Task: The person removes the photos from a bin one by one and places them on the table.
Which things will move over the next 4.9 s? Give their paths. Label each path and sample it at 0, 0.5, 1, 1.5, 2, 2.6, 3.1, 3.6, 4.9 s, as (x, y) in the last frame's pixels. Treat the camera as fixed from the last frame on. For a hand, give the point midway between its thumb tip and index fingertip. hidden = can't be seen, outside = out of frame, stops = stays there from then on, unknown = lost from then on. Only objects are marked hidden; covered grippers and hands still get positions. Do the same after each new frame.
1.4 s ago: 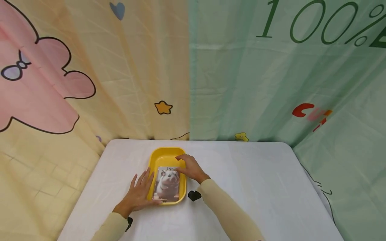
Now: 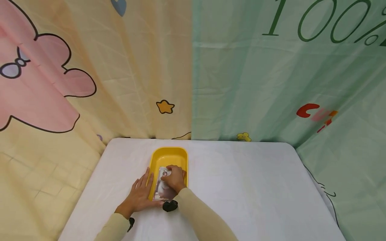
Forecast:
white hamster photo: (166, 184) (165, 184) (167, 184) (168, 185) (168, 185) (168, 183) (179, 172) (208, 163) (205, 172)
right hand: (162, 173) (162, 175) (161, 177) (165, 176) (167, 171) (172, 172) (185, 160) (210, 154) (179, 161)

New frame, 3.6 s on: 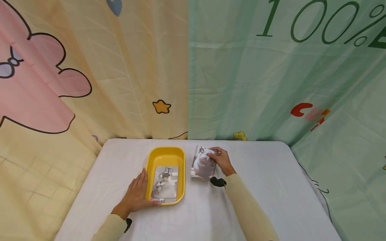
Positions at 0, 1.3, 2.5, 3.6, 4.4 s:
white hamster photo: (204, 163) (202, 170) stops
right hand: (206, 153) (176, 161) (161, 170) stops

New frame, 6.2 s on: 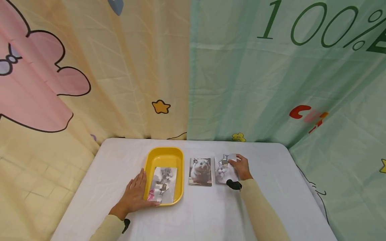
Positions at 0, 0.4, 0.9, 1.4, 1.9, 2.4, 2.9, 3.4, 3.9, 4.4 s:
right hand: (229, 159) (227, 162) (223, 152) (180, 162) (161, 169) (160, 170) stops

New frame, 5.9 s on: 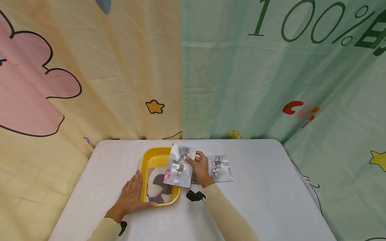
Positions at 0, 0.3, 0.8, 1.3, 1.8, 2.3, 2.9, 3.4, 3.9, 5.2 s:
gray photo with pink patch: (180, 166) (200, 163) (236, 161) (245, 168) stops
right hand: (187, 156) (206, 153) (243, 152) (249, 158) (249, 156) (203, 156) (162, 170) (156, 166) (156, 170) (157, 166)

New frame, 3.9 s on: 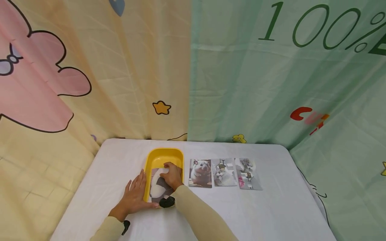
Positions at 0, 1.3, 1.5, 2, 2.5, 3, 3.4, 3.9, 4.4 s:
panda plush photo: (162, 186) (162, 184) (165, 180) (193, 184) (201, 213) (198, 213) stops
right hand: (160, 170) (161, 166) (169, 161) (197, 164) (202, 191) (199, 192) (193, 184) (166, 171) (159, 167)

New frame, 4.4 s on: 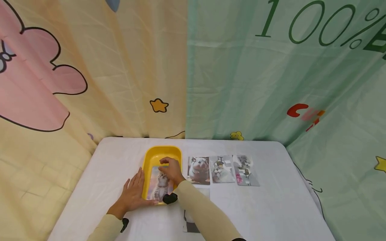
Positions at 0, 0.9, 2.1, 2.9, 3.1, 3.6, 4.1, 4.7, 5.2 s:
pastel kitten photo: (161, 183) (160, 184) (163, 178) (212, 184) (225, 194) (228, 209) stops
right hand: (157, 165) (157, 167) (166, 161) (213, 164) (225, 174) (227, 190) (226, 189) (204, 174) (168, 169)

